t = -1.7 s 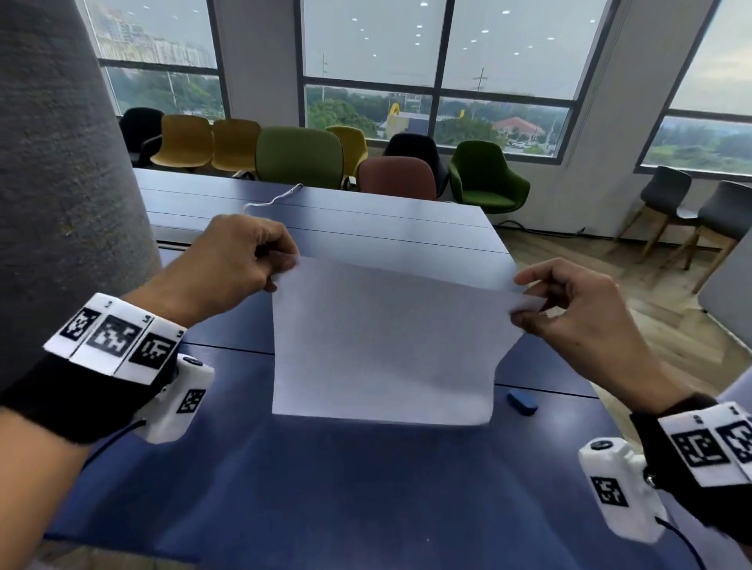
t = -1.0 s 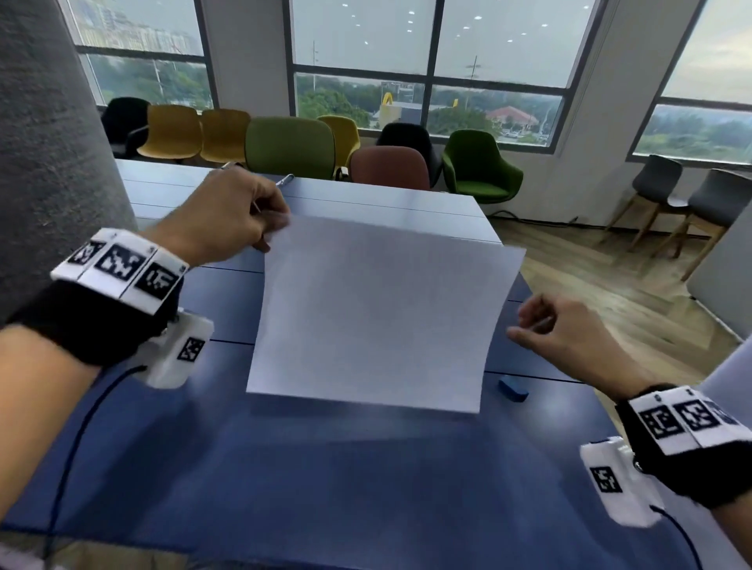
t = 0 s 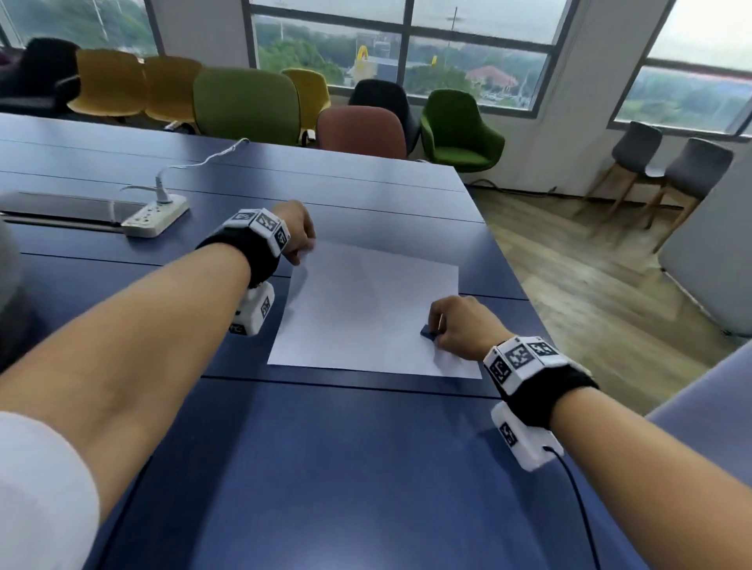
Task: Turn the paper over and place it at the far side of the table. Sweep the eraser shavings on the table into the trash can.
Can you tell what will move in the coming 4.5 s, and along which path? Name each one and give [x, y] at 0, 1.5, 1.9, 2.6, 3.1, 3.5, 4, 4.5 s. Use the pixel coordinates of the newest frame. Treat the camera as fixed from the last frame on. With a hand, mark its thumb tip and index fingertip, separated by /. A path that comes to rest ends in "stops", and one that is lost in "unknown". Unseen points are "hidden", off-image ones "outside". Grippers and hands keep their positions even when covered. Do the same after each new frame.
white sheet of paper: [370, 310] [377, 329] stops
left hand: [304, 248]/[308, 249] [337, 473]/[338, 384] [369, 493]/[366, 397] [306, 560]/[255, 450] outside/[157, 471] [446, 568]/[386, 472] [419, 500]/[382, 455] [295, 556]/[282, 404]
right hand: [438, 337]/[433, 336] [498, 561]/[501, 569] [518, 565]/[521, 555] [506, 569]/outside outside outside outside outside/[379, 551]

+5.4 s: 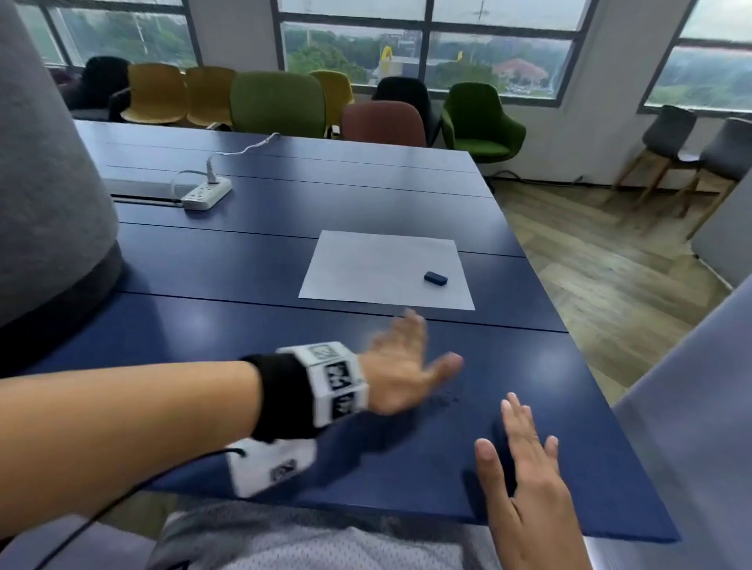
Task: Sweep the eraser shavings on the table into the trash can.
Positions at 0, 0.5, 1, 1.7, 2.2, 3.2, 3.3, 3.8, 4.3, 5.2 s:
left hand: [451, 359]/[410, 318] [525, 379]/[474, 354] [494, 396]/[445, 355] [419, 275]/[412, 313] [418, 366]/[377, 328] [457, 326]/[399, 309] [454, 327]/[404, 309] [472, 363]/[428, 330] [527, 449]/[474, 350] [519, 476]/[492, 359]
right hand: [486, 450]/[498, 389] [496, 447]/[523, 387] [470, 459]/[501, 399] [421, 437]/[457, 411] [426, 432]/[463, 417] [439, 453]/[463, 430] [474, 437]/[498, 427] [478, 432]/[504, 404] [732, 366]/[751, 353] outside

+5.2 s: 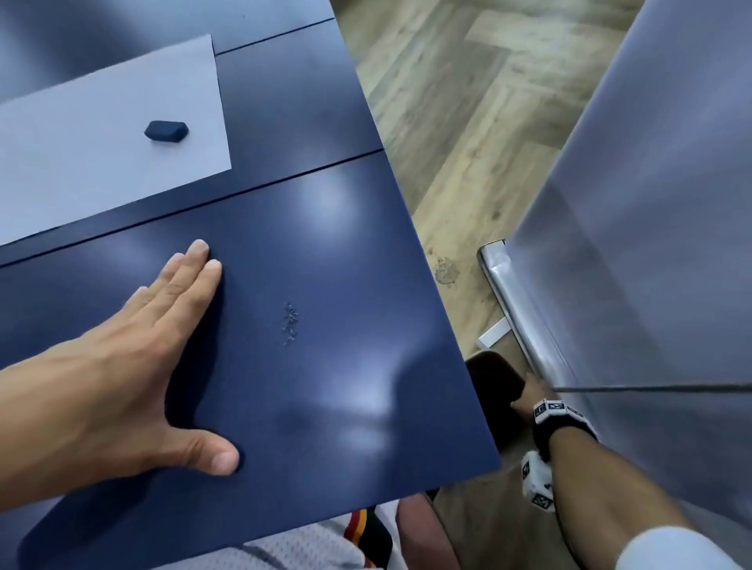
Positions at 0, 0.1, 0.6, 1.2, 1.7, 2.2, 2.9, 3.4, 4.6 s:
brown trash can: [493, 397] [498, 407] [499, 342] [509, 331] [517, 334] [527, 348] [501, 356] [512, 357] [495, 383]
left hand: [237, 481]/[242, 258] [238, 494]/[239, 252] [210, 470]/[175, 248] [434, 337]/[337, 250] [299, 378]/[242, 239] [632, 412]/[537, 234] [453, 300]/[398, 191] [481, 303]/[408, 190] [358, 419]/[326, 199]
right hand: [516, 401]/[523, 389] [523, 405]/[529, 399] [521, 350]/[544, 337] [523, 324]/[571, 313] [548, 326]/[599, 319] [554, 331]/[600, 329] [528, 345]/[575, 347] [532, 349]/[577, 356] [549, 374]/[547, 362]

